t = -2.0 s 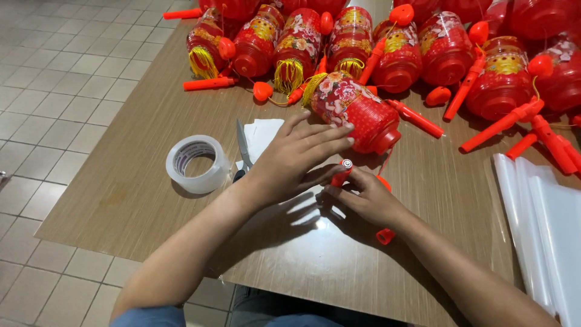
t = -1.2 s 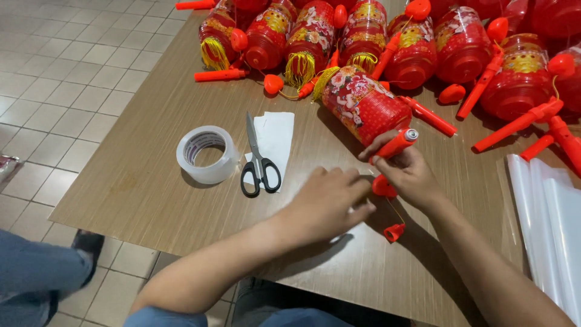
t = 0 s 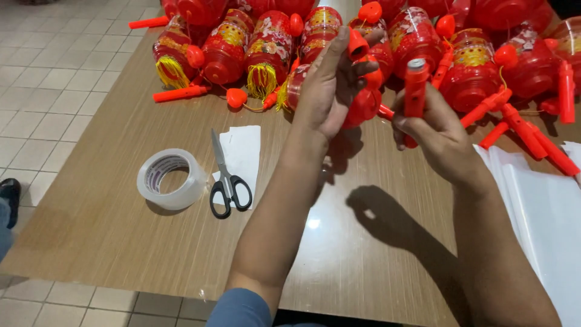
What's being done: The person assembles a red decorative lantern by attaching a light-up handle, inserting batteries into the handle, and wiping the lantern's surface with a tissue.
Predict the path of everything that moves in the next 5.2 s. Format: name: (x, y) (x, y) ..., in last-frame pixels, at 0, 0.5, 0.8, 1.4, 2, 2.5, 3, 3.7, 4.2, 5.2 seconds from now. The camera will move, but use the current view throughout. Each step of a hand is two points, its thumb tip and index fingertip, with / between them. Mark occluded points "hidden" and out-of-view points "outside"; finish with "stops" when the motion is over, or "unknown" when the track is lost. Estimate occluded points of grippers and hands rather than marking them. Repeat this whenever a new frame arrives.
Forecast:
red tube lantern handle: (414, 100) (371, 107) (367, 111) (366, 108) (373, 111) (372, 114) (372, 110) (375, 108) (373, 107) (378, 104)
small red handle cap: (356, 44) (364, 61) (362, 65) (361, 65) (353, 61) (366, 67) (371, 66) (366, 65) (370, 65) (375, 68)
left hand: (344, 34)/(369, 31) (363, 66)/(363, 56) (361, 68)/(364, 58) (362, 64)/(363, 56) (352, 46)/(356, 54) (368, 61)/(364, 58) (372, 64)/(368, 58) (367, 63)/(368, 52) (370, 63)/(370, 54) (378, 68)/(375, 57)
right hand: (401, 118)/(396, 107) (366, 115)/(360, 119) (362, 113)/(350, 113) (362, 111)/(352, 113) (368, 109)/(355, 111) (365, 111)/(354, 116) (369, 108)/(356, 116) (374, 106)/(358, 116) (372, 107)/(358, 114) (377, 105)/(363, 105)

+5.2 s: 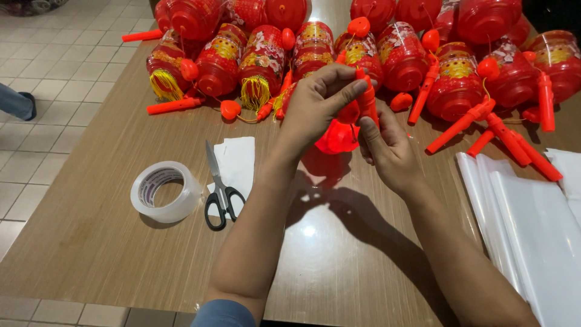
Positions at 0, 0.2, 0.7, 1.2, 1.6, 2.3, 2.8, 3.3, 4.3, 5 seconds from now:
red tube lantern handle: (369, 118) (368, 118) (371, 123) (369, 124) (365, 129) (361, 129) (363, 129) (365, 124) (364, 131) (353, 140)
small red handle cap: (364, 85) (363, 86) (366, 86) (366, 78) (357, 87) (355, 91) (352, 85) (353, 82) (355, 91) (352, 93)
left hand: (368, 85)/(364, 73) (368, 84)/(366, 74) (371, 86)/(379, 72) (383, 85)/(383, 62) (364, 87)/(373, 69) (360, 83)/(363, 70) (353, 76)/(354, 61) (348, 78)/(349, 66) (355, 84)/(362, 70) (349, 90)/(368, 76)
right hand: (368, 119)/(354, 119) (365, 121)/(351, 120) (364, 125)/(357, 117) (369, 115)/(353, 115) (367, 118)/(353, 118) (377, 111)/(342, 127) (377, 107)/(350, 128) (377, 110)/(353, 127) (376, 118)/(342, 136) (368, 113)/(334, 149)

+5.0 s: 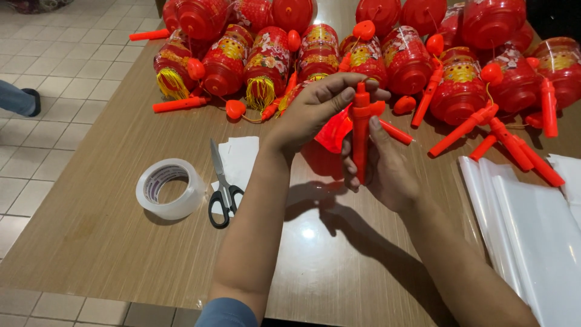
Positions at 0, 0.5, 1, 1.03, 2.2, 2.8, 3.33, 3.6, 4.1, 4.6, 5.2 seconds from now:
red decorative lantern with yellow tassel: (332, 130) (331, 110) (309, 131) (307, 132) (285, 108) (329, 95) (340, 104) (346, 101) (402, 65) (401, 60) (405, 61)
red tube lantern handle: (360, 144) (414, 123) (445, 70) (442, 70) (401, 106) (393, 114) (369, 147) (373, 146) hidden hidden hidden
small red handle cap: (361, 97) (404, 75) (454, 10) (450, 9) (395, 69) (395, 69) hidden hidden hidden hidden hidden
left hand: (358, 94)/(378, 80) (330, 154)/(333, 78) (315, 132)/(311, 72) (309, 127)/(307, 71) (289, 75)/(326, 62) (285, 60)/(323, 50) (320, 85)/(314, 33) (320, 75)/(307, 33) (338, 126)/(329, 117) (321, 115)/(309, 126) (318, 94)/(313, 94)
right hand: (377, 117)/(341, 152) (430, 107)/(391, 127) (453, 59)/(433, 67) (455, 57)/(432, 66) (399, 90)/(393, 101) (388, 92)/(382, 110) (369, 129)/(355, 79) (371, 127)/(360, 82) (418, 86)/(447, 46) (410, 82)/(457, 63) (428, 72)/(427, 55)

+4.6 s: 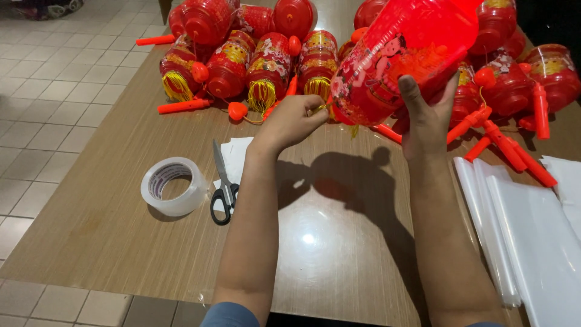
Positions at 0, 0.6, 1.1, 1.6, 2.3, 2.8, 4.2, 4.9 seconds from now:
red decorative lantern with yellow tassel: (402, 60) (406, 60) (402, 64) (410, 66) (409, 61) (333, 100) (281, 111) (293, 124)
red tube lantern handle: hidden hidden (390, 130) (394, 128) (378, 128) (367, 129) (354, 122) (361, 119)
left hand: (325, 113)/(313, 124) (322, 93)/(318, 93) (339, 96)/(332, 102) (359, 113)/(350, 107) (349, 125)/(335, 77) (311, 95)/(288, 52) (252, 101)/(278, 81) (246, 171)/(267, 139)
right hand: (411, 80)/(455, 64) (427, 70)/(426, 56) (426, 72)/(408, 60) (434, 68)/(413, 63) (421, 73)/(430, 65) (336, 103)/(362, 75) (357, 113)/(341, 94) (363, 112)/(347, 102)

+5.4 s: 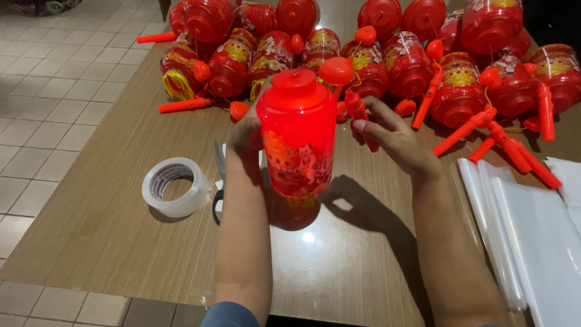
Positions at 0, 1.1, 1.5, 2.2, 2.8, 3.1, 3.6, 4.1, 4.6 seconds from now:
red decorative lantern with yellow tassel: (297, 134) (308, 148) (306, 163) (305, 108) (271, 110) (269, 111) (291, 98) (322, 128) (320, 130)
red tube lantern handle: (364, 125) (387, 137) (423, 89) (401, 107) (384, 124) (372, 124) (362, 146) (367, 178) (368, 175)
small red handle cap: (353, 101) (368, 140) (414, 74) (420, 103) (383, 78) (372, 84) (356, 115) hidden hidden
left hand: (270, 139)/(294, 90) (283, 164)/(312, 105) (298, 182)/(336, 131) (315, 120)/(304, 63) (273, 101)/(299, 70) (269, 94)/(301, 79) (274, 62)/(313, 69) (313, 80)/(319, 98) (313, 76)/(319, 100)
right hand: (358, 124)/(345, 111) (376, 145)/(374, 136) (399, 87)/(414, 70) (397, 118)/(400, 101) (388, 96)/(371, 91) (371, 108)/(363, 96) (354, 140)/(354, 129) (351, 174)/(354, 157) (359, 160)/(356, 144)

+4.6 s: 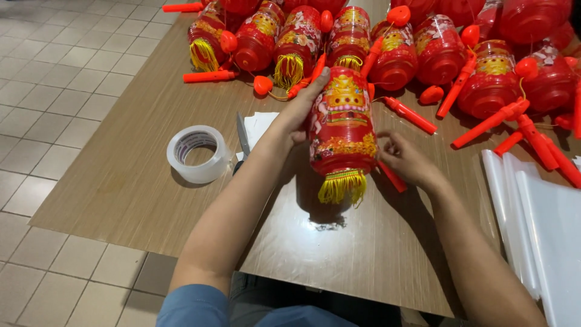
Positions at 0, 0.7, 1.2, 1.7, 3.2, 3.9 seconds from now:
red decorative lantern with yellow tassel: (342, 123) (359, 105) (331, 131) (328, 140) (320, 147) (326, 142)
red tube lantern handle: (390, 174) (383, 160) (373, 142) stops
left hand: (342, 63)/(342, 90) (349, 103)/(324, 83) (335, 154)/(310, 147) (306, 147)/(300, 144) (327, 221)/(331, 207) (328, 192)/(338, 177)
right hand: (379, 157)/(377, 140) (390, 103)/(362, 106) (356, 128)/(349, 108) (327, 177)/(330, 128) (323, 226)/(328, 200) (348, 193)/(359, 181)

